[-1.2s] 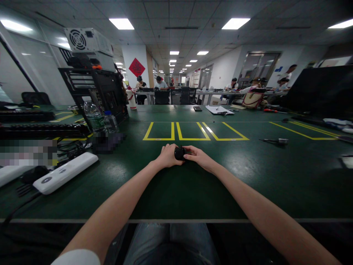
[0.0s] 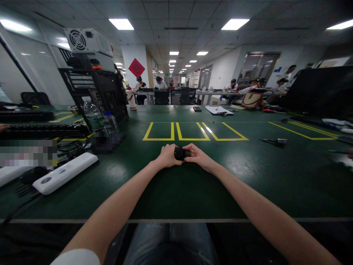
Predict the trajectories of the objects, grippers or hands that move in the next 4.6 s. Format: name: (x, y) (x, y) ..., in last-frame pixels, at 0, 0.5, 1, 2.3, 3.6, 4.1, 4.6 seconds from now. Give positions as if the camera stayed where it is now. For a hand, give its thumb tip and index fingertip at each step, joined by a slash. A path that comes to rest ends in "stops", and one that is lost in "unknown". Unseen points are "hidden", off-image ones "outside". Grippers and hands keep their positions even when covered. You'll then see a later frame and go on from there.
small round black device: (180, 153) (179, 153) (178, 152) (158, 154) (174, 156) stops
right hand: (186, 160)/(184, 150) (187, 154)/(189, 152) (185, 164)/(186, 155) (161, 156)/(160, 149) (179, 159)/(178, 154) (179, 158)/(177, 155) (178, 154)/(177, 153)

